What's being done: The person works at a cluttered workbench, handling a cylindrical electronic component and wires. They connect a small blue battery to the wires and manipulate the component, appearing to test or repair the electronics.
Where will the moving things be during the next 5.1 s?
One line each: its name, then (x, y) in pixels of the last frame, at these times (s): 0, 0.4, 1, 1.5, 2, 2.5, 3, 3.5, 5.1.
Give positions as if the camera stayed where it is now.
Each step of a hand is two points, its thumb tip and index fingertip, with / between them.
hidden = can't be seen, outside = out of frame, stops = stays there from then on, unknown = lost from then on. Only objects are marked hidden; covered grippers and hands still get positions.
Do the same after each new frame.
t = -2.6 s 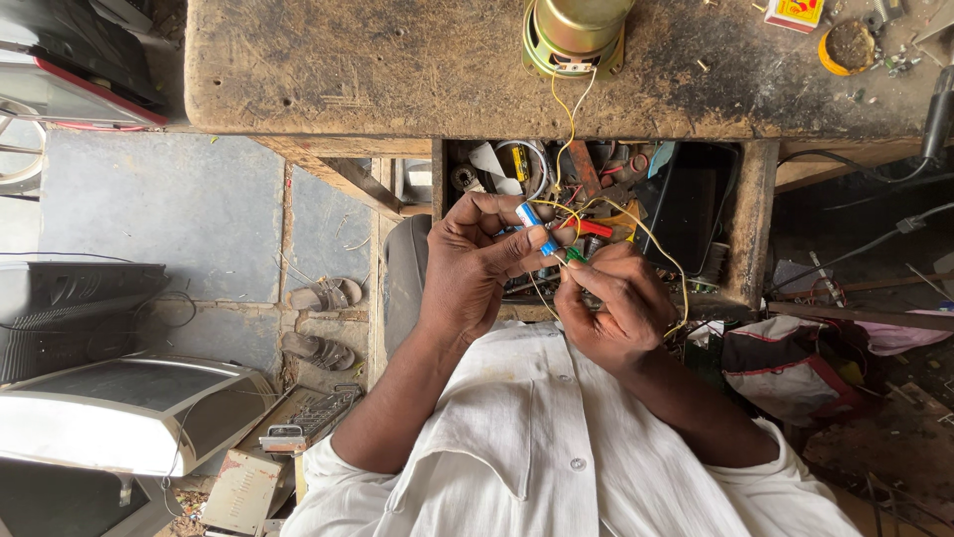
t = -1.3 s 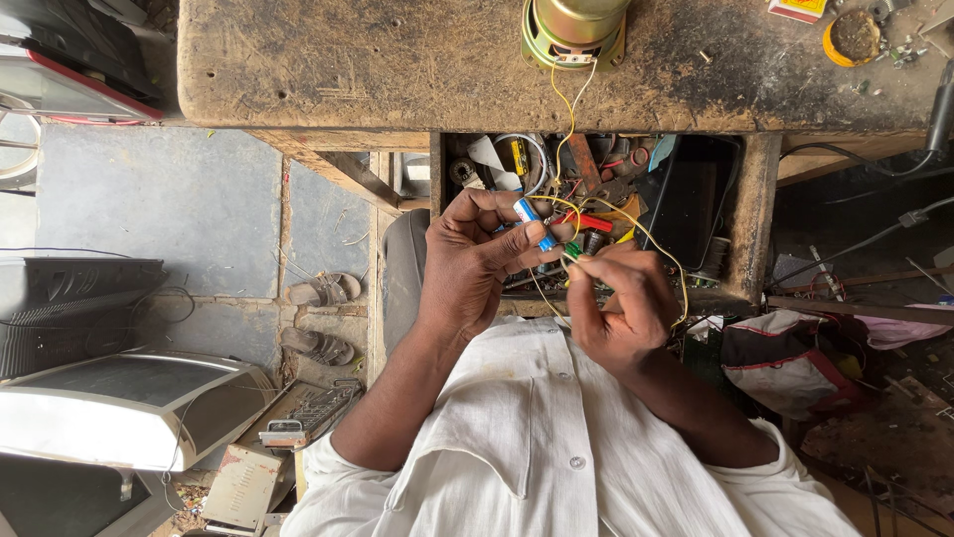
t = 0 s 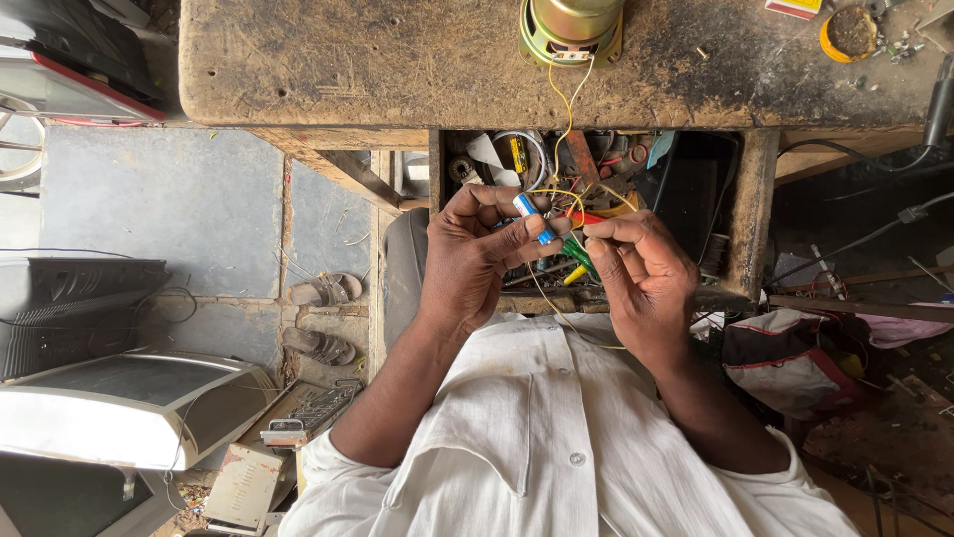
small blue battery: (534, 219) (535, 217) (536, 217) (535, 218) (534, 218) (535, 218) (535, 219) (538, 219) (580, 167)
yellow and white speaker wires: (614, 195) (613, 193) (612, 180) (606, 184) (614, 193) (615, 194) (618, 199) (624, 201) (513, 138)
left hand: (534, 217)/(524, 206) (535, 216)/(525, 203) (534, 216)/(525, 202) (533, 216)/(523, 205) (534, 217)/(521, 208) (532, 219)/(522, 209) (534, 218)/(521, 210) (537, 218)/(525, 208) (577, 167)/(583, 148)
right hand: (594, 245)/(590, 233) (604, 241)/(598, 240) (603, 243)/(602, 235) (592, 249)/(586, 229) (571, 251)/(580, 243) stops

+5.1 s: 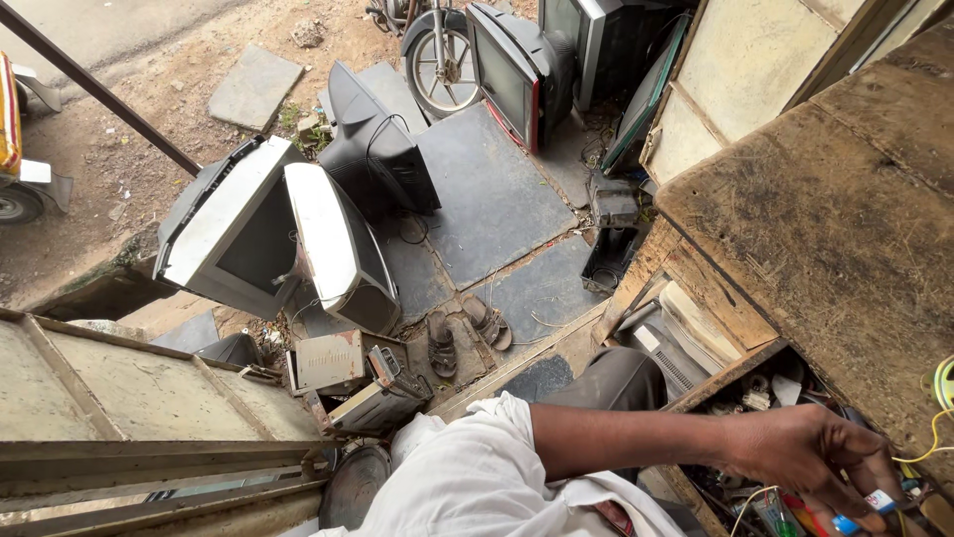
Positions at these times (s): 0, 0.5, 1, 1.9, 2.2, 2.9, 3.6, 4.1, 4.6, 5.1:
small blue battery: (865, 512) (792, 467) (740, 468) (801, 486) outside outside stops
brass-coloured round speaker: (945, 385) (945, 385) (945, 385) (945, 385) (945, 385) (945, 385) (945, 385) (945, 385) outside (851, 442)
yellow and white speaker wires: (924, 453) (877, 456) (821, 503) outside outside outside (934, 518) (869, 491) (845, 502) (845, 502)
left hand: (860, 508)/(880, 503) (797, 478)/(797, 450) (743, 472)/(750, 450) (774, 477)/(810, 429) (737, 442)/(754, 414) (738, 447)/(746, 429) (741, 463)/(747, 435) (736, 511)/(755, 474) (712, 464)/(721, 410) (826, 513)/(856, 387)

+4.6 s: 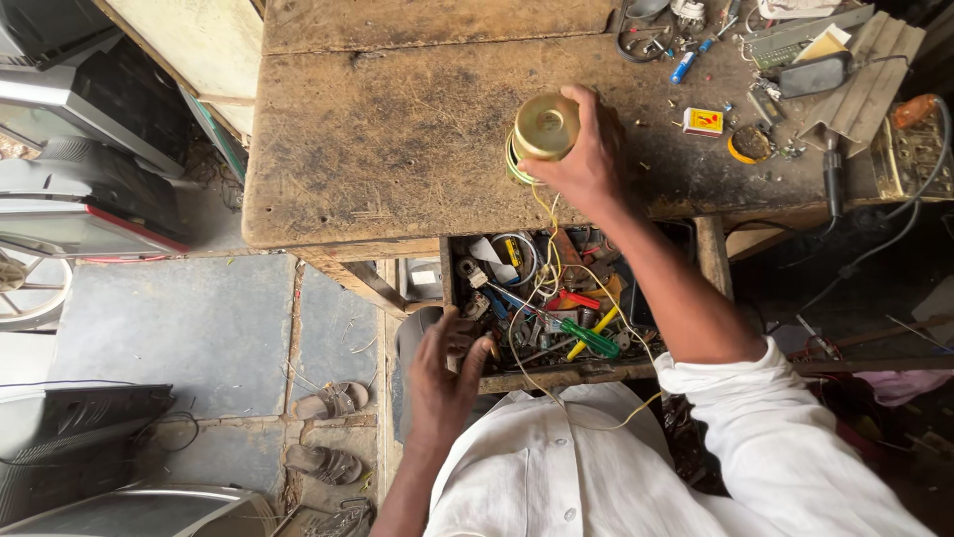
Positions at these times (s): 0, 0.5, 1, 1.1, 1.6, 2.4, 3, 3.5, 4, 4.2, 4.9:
brass-coloured round speaker: (544, 134) (503, 261) (406, 250) (384, 244) (416, 256) (493, 257) (573, 344) (504, 261) (515, 257) (485, 248) (580, 349)
yellow and white speaker wires: (556, 272) (556, 272) (549, 286) (555, 292) (656, 317) (593, 336) (616, 281) (531, 318) (518, 272) (524, 322) (592, 338)
left hand: (493, 343)/(461, 306) (540, 313)/(464, 233) (405, 261)/(370, 246) (379, 254)/(358, 249) (425, 262)/(377, 247) (507, 273)/(450, 238) (574, 367)/(544, 289) (484, 257)/(453, 220) (479, 243)/(492, 249) (463, 238)/(465, 236) (560, 338)/(557, 304)
right hand: (523, 166)/(564, 85) (504, 292)/(507, 286) (553, 313)/(542, 292) (574, 335)/(560, 311) (720, 322)/(719, 308) (595, 382)/(608, 314) (642, 259)/(647, 254) (568, 398)/(551, 372) (563, 421)/(541, 405) (589, 438)/(567, 413) (583, 317)/(572, 303)

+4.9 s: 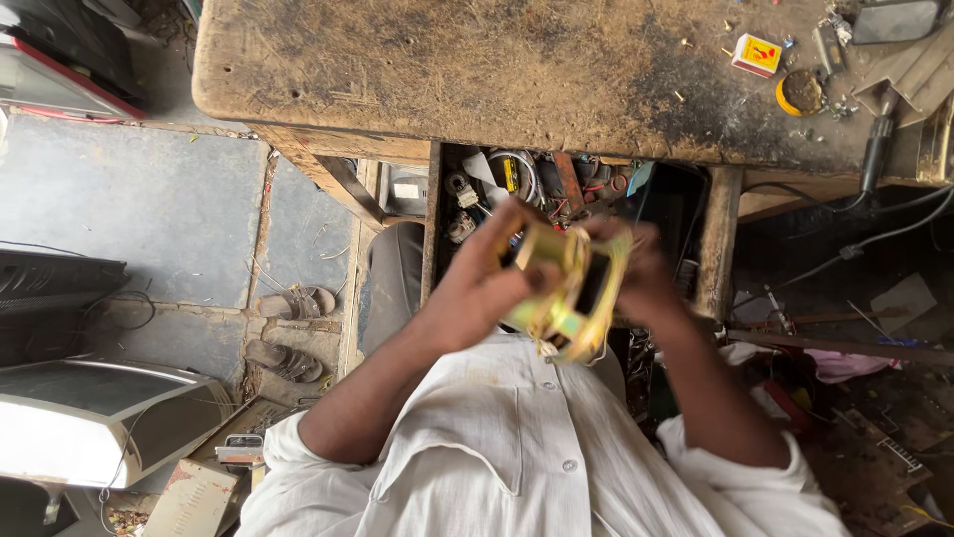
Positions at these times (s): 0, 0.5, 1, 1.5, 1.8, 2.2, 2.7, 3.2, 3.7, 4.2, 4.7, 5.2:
brass-coloured round speaker: (568, 288) (532, 217) (549, 269) (562, 126) (560, 82) (548, 78) (539, 67) (528, 64) stops
yellow and white speaker wires: (575, 277) (573, 288) (551, 254) (533, 217) (548, 155) (544, 126) (550, 107) (550, 110) (555, 105) (554, 103) (556, 115) (549, 110)
left hand: (547, 273)/(550, 235) (532, 218)/(496, 171) (523, 249)/(536, 221) (578, 125)/(510, 82) (596, 104)/(532, 30) (560, 107)/(583, 33) (536, 107)/(572, 55) (516, 147)/(533, 101) (529, 148)/(537, 111) (526, 139)/(534, 104) stops
right hand: (571, 254)/(563, 237) (636, 289)/(627, 281) (568, 273)/(561, 263) (548, 251)/(539, 227) (562, 161)/(559, 148) (581, 137)/(581, 129) (571, 113)/(575, 101) (580, 110)/(580, 100) (573, 100)/(580, 88) (565, 105)/(580, 85) (574, 117)/(589, 98) (560, 124)/(556, 110)

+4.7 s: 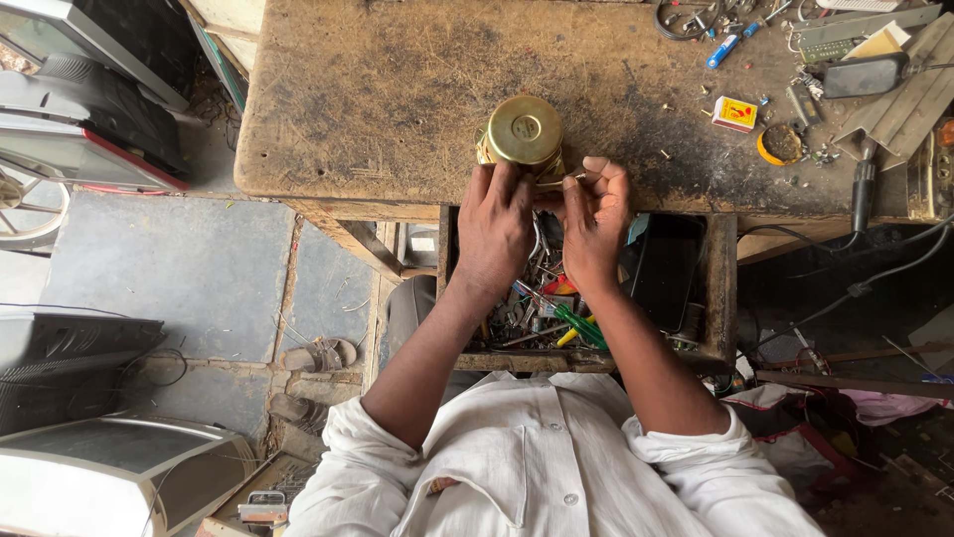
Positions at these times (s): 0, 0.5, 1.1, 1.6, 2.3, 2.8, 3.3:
yellow and white speaker wires: (552, 180) (545, 176) (535, 179) (527, 178) (515, 177) (531, 180) (515, 184)
left hand: (520, 209)/(527, 171) (521, 203)/(528, 169) (519, 194)/(524, 172) (522, 196)/(525, 178) (514, 205)/(525, 175) (521, 201)/(518, 182) (546, 200)/(469, 143)
right hand: (569, 181)/(582, 163) (557, 187)/(552, 176) (541, 190)/(543, 183) (543, 181)/(553, 182) (537, 174)/(550, 174) (577, 180)/(578, 187) (613, 297)/(621, 301)

